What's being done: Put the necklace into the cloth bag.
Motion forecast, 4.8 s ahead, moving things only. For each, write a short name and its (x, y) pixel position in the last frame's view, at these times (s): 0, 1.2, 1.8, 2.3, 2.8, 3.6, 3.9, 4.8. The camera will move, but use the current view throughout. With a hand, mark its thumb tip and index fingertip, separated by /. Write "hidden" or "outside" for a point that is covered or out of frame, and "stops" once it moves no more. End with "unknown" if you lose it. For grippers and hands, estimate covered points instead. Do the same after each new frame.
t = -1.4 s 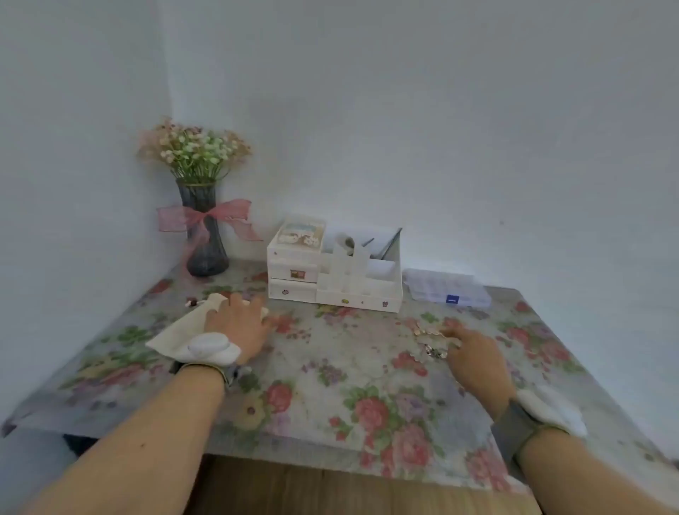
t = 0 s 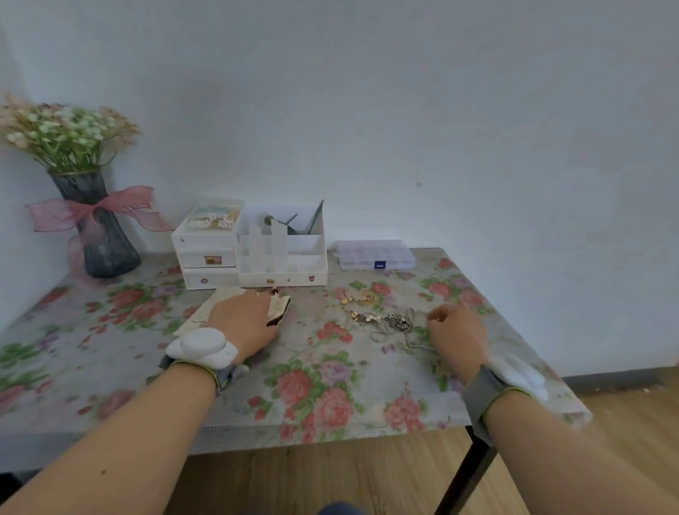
beige drawstring cloth bag: (217, 310) (255, 317) (274, 315) (283, 300) (288, 285) (268, 289) stops
silver chain necklace: (416, 338) (406, 334) (381, 270) (347, 195) (306, 149) (259, 164) (263, 134) (262, 233)
left hand: (276, 318)/(263, 304) (277, 305)/(274, 314) (280, 293)/(278, 300) (287, 270)/(285, 284) (278, 247)/(281, 252) (264, 254)/(264, 259) (259, 255)/(263, 256) (251, 255)/(254, 257)
right hand: (435, 321)/(423, 315) (398, 312)/(398, 318) (378, 217)/(374, 208) (368, 116)/(358, 101) (307, 53)/(298, 31) (259, 78)/(252, 61) (251, 17)/outside (270, 194)/(252, 191)

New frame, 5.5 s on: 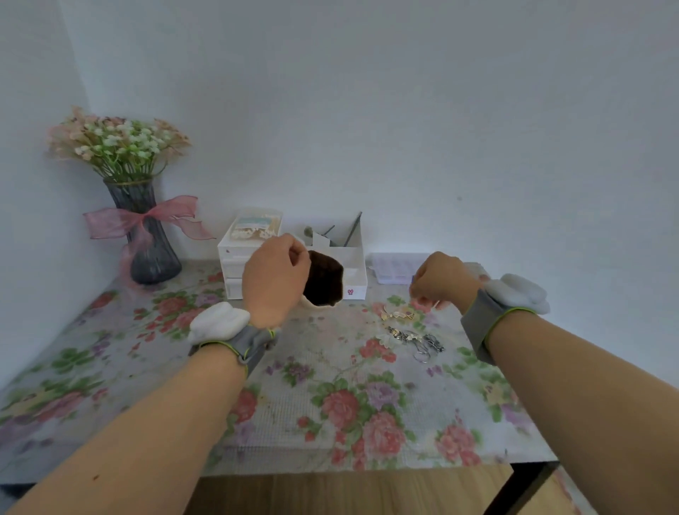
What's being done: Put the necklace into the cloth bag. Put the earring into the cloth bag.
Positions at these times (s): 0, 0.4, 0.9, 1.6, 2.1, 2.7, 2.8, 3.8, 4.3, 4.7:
beige drawstring cloth bag: (318, 287) (328, 306) (332, 309) (333, 312) (333, 309) (329, 307) (328, 307) (307, 304) (306, 305) (320, 301)
thin necklace with dark pendant: (430, 344) (430, 344) (430, 344) (427, 337) (427, 272) (391, 180) (386, 173) (307, 238) hidden hidden
left hand: (300, 247)/(303, 249) (316, 254)/(319, 257) (322, 257)/(325, 259) (323, 261)/(329, 265) (324, 259)/(330, 261) (318, 261)/(324, 266) (316, 261)/(321, 267) (289, 266)/(290, 267) (285, 263)/(289, 267) (309, 250)/(315, 257)
right hand: (419, 289)/(422, 291) (437, 346)/(439, 343) (448, 326)/(449, 326) (444, 322)/(442, 323) (428, 242)/(428, 243) (405, 122)/(404, 122) (395, 107)/(393, 107) (307, 207)/(307, 207) (362, 242)/(358, 243) (409, 325)/(400, 326)

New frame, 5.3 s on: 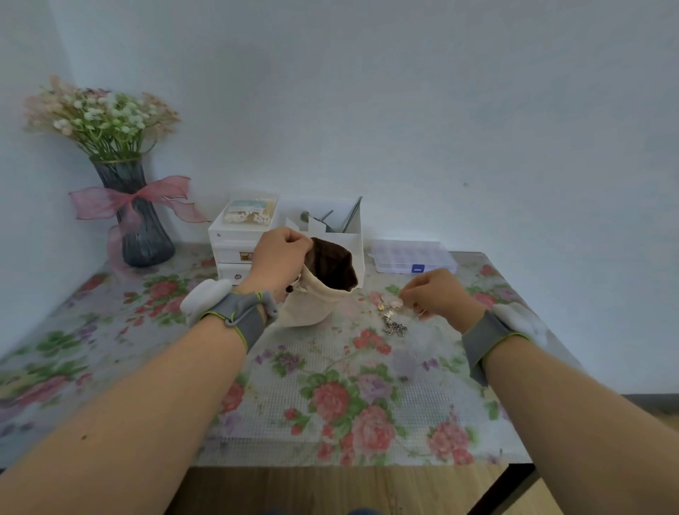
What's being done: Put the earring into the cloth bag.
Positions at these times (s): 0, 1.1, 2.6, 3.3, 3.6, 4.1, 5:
beige drawstring cloth bag: (319, 289) (312, 292) (314, 298) (305, 298) (307, 296) (320, 298) (326, 295)
gold and pearl earring: (384, 306) (381, 308) (333, 231) hidden hidden hidden hidden
left hand: (307, 237)/(312, 244) (296, 241)/(301, 249) (298, 251)/(297, 260) (287, 249)/(291, 256) (297, 244)/(291, 245) (308, 255)/(311, 247) (320, 250)/(322, 254)
right hand: (409, 300)/(403, 302) (387, 301)/(377, 303) (327, 209)/(334, 206) (337, 266)/(331, 263) (337, 251)/(331, 245) (381, 250)/(375, 250) (423, 305)/(415, 305)

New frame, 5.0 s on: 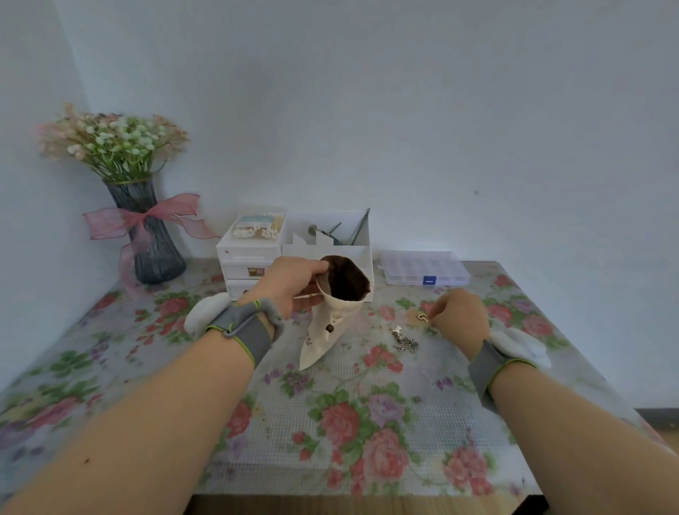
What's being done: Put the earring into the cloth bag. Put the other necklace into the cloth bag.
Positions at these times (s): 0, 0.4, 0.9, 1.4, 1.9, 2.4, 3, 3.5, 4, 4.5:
gold earring: (422, 319) (393, 259) (312, 279) hidden hidden hidden hidden hidden hidden hidden
silver earring: (398, 333) (398, 333) (398, 333) (398, 333) (400, 306) (396, 244) hidden hidden hidden hidden
silver beaded necklace: (407, 344) (407, 344) (407, 344) (407, 344) (407, 344) (407, 344) (407, 344) (408, 343) (391, 252) (397, 249)
left hand: (327, 266)/(330, 270) (324, 261)/(327, 268) (316, 262)/(318, 263) (311, 261)/(312, 267) (312, 262)/(313, 267) stops
right hand: (436, 319)/(427, 319) (403, 252)/(396, 245) (329, 254)/(332, 250) (407, 320)/(410, 323) (398, 297)/(407, 302) (391, 228)/(396, 234) (395, 303)/(400, 304) (410, 321)/(416, 327) (413, 214)/(412, 218) (415, 199)/(413, 202)

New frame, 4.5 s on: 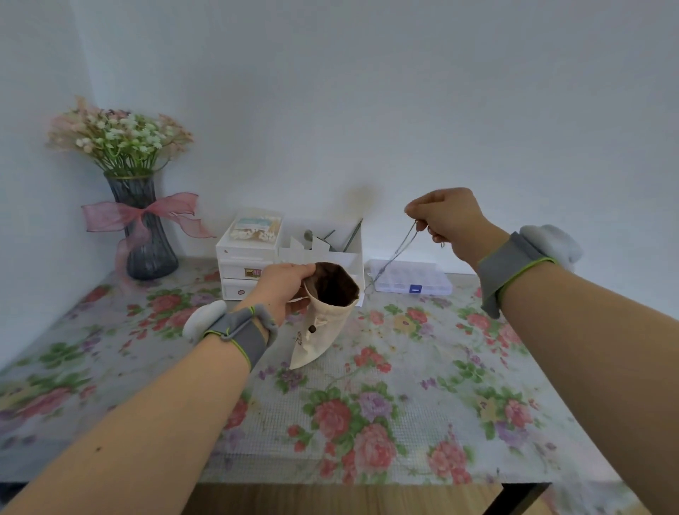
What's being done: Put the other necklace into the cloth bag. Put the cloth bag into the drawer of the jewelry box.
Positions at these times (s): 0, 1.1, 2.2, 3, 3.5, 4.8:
beige drawstring cloth bag: (325, 314) (321, 314) (316, 304) (332, 303) (342, 305) (330, 310)
silver beaded necklace: (393, 256) (329, 245) hidden hidden hidden hidden
left hand: (314, 267)/(316, 271) (306, 268)/(308, 272) (306, 259)/(313, 262) (310, 279)/(313, 283) (264, 263)/(268, 273) (247, 280)/(252, 283)
right hand: (410, 212)/(408, 214) (335, 172)/(335, 168) (328, 303)/(345, 303) (366, 292)/(365, 288) (428, 289)/(430, 289) (331, 318)/(347, 295)

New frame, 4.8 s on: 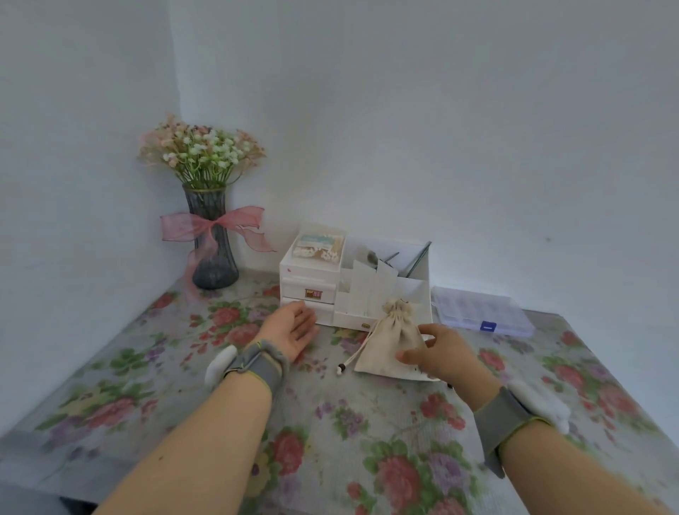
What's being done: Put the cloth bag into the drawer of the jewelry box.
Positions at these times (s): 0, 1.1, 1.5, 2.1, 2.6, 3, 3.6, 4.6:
beige drawstring cloth bag: (393, 343) (392, 335) (368, 293) (303, 300) (305, 312) (294, 319) (303, 323) (296, 322)
white jewelry box drawer: (313, 313) (300, 329) (295, 340) (294, 345) stops
left hand: (307, 302)/(311, 304) (295, 327)/(298, 332) (290, 340)/(291, 345) (288, 344)/(288, 349) stops
right hand: (395, 354)/(412, 328) (408, 326)/(406, 330) (385, 287)/(386, 298) (321, 305)/(316, 311) (320, 311)/(325, 309) (308, 320)/(307, 335) (341, 302)/(330, 305) (315, 328)/(307, 327)

